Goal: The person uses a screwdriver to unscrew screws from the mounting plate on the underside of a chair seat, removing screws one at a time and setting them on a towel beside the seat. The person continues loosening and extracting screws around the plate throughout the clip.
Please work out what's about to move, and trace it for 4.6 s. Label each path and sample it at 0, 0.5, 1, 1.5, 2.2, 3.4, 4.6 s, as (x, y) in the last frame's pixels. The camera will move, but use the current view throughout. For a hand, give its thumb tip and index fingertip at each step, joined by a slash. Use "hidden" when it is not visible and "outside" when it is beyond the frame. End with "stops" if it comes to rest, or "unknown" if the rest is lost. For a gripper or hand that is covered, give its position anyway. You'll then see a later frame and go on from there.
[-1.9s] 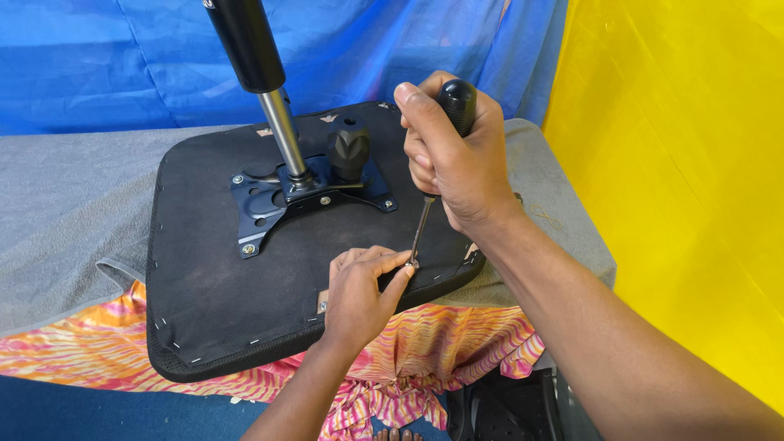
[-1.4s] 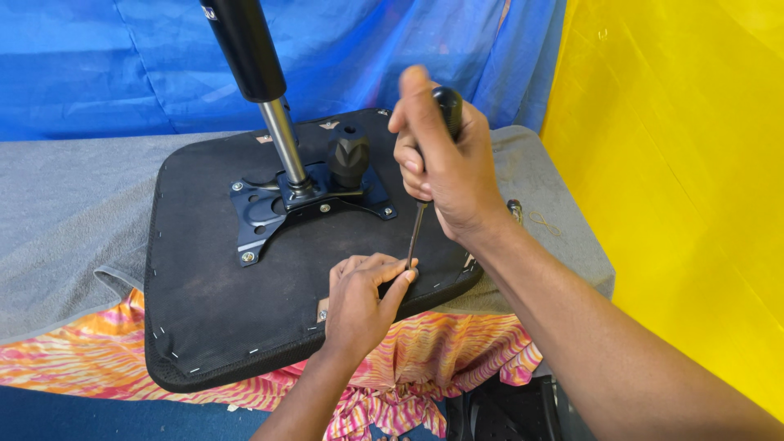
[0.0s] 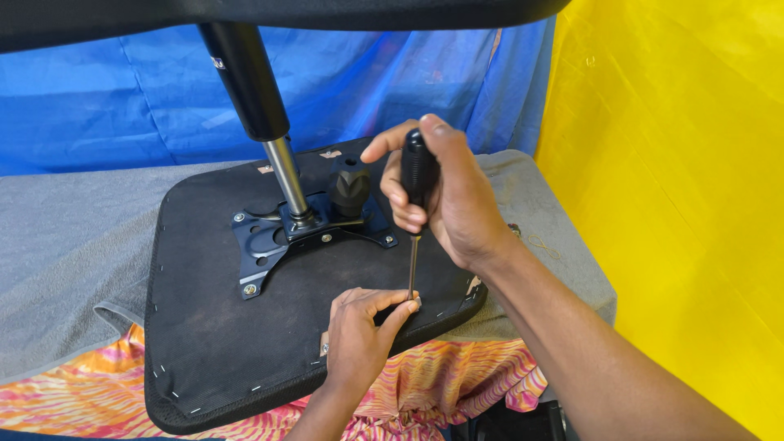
right hand: (431, 116)/(375, 162) (393, 133)/(410, 160) (445, 115)/(386, 159) (391, 135)/(395, 159) (393, 144)/(397, 175) (442, 129)/(394, 157) (428, 129)/(381, 170)

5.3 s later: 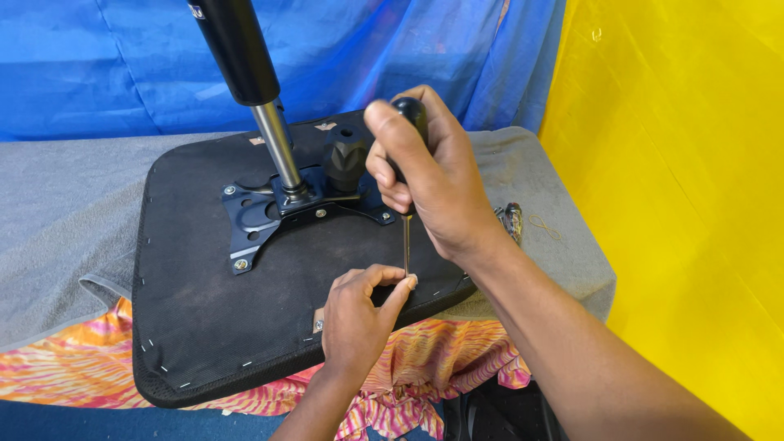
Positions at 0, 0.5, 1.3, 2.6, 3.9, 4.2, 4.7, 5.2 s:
black-handled screwdriver: (407, 196) (414, 197) (421, 203) (409, 204) (410, 205) (407, 206) (397, 204) (405, 201)
right hand: (377, 109)/(383, 126) (385, 110)/(408, 126) (453, 90)/(389, 128) (454, 98)/(395, 154) (410, 118)/(424, 136) (419, 100)/(400, 137) (416, 86)/(369, 131) (412, 90)/(390, 137)

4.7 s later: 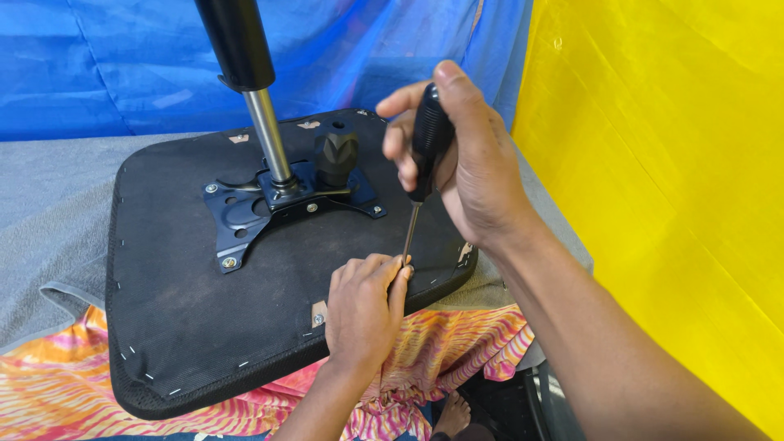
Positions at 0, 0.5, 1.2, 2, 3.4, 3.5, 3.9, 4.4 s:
black-handled screwdriver: (421, 185) (429, 182) (434, 183) (425, 188) (435, 189) stops
right hand: (449, 59)/(390, 111) (442, 65)/(412, 116) (448, 76)/(431, 103) (406, 90)/(420, 107) (458, 79)/(421, 128) (466, 75)/(425, 125) (496, 66)/(400, 103) (420, 103)/(422, 116)

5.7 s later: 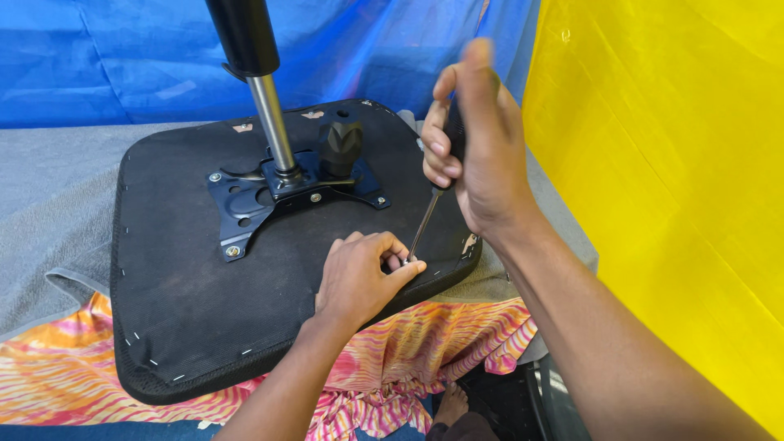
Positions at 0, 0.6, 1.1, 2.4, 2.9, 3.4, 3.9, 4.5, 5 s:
black-handled screwdriver: (445, 174) (432, 181) (418, 181) (423, 176) (433, 178) (429, 182) (426, 179) (434, 186) (428, 186)
left hand: (421, 269)/(403, 265) (414, 268)/(408, 255) (420, 268)/(402, 262) (411, 263)/(409, 253) (415, 265)/(407, 251) (427, 271)/(409, 247) (419, 270)/(409, 243) (413, 268)/(409, 257) (404, 268)/(409, 259)
right hand: (480, 48)/(440, 91) (420, 83)/(430, 103) (433, 84)/(402, 114) (454, 70)/(406, 102) (463, 68)/(420, 104) (408, 94)/(432, 104) (471, 80)/(410, 101) (434, 78)/(418, 105) (427, 96)/(440, 109)

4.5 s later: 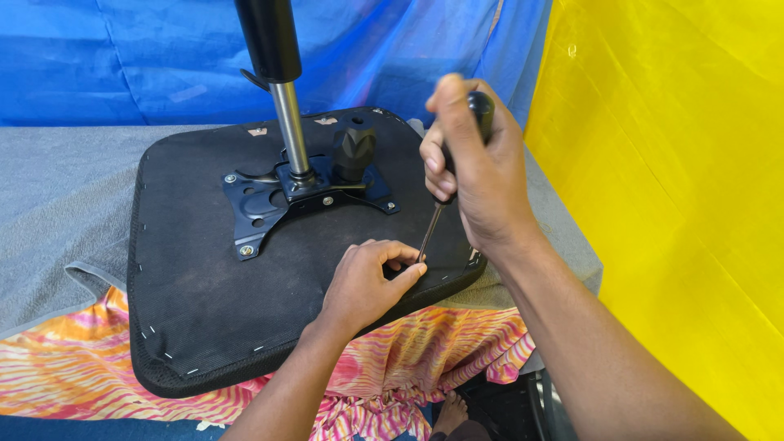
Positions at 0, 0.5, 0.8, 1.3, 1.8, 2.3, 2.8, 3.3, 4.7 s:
black-handled screwdriver: (448, 187) (442, 187) (452, 188) (446, 183) (457, 193) (453, 184) (457, 191) (456, 184) (463, 180)
left hand: (422, 269)/(418, 258) (413, 269)/(418, 261) (408, 264)/(417, 252) (392, 263)/(414, 262) (394, 261)/(411, 265) (393, 262)/(412, 264) (394, 261)/(413, 262) (392, 263)/(412, 264) (435, 276)/(426, 265)
right hand: (451, 85)/(434, 111) (443, 102)/(456, 115) (436, 108)/(452, 127) (495, 88)/(427, 115) (437, 112)/(460, 127) (503, 94)/(426, 108) (438, 124)/(460, 133) (491, 109)/(435, 120) (481, 98)/(469, 119)

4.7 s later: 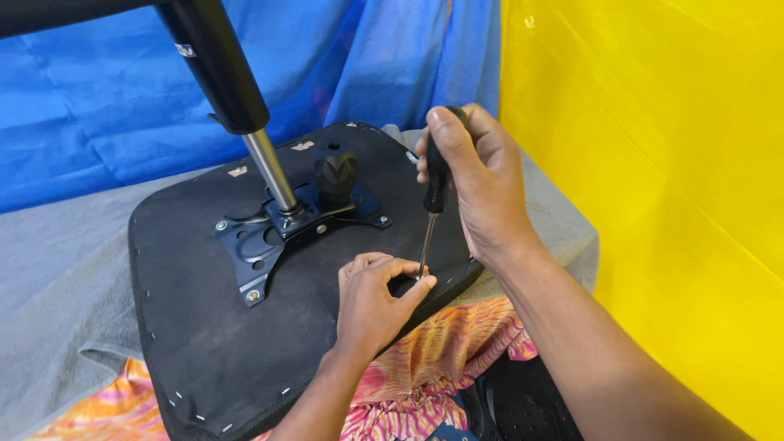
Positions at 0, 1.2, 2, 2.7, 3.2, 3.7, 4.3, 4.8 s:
black-handled screwdriver: (436, 196) (411, 200) (425, 201) (432, 208) (408, 204) (430, 202) (436, 199) (424, 201)
left hand: (429, 284)/(419, 274) (414, 287)/(410, 278) (419, 283)/(413, 277) (419, 287)/(409, 281) (419, 288)/(409, 279) (412, 289)/(416, 276) (415, 289)/(416, 277) (394, 284)/(413, 269)
right hand: (440, 113)/(433, 133) (413, 121)/(408, 144) (434, 129)/(411, 147) (430, 117)/(415, 140) (421, 110)/(371, 146) (401, 127)/(426, 143) (482, 88)/(409, 135) (414, 123)/(427, 134)

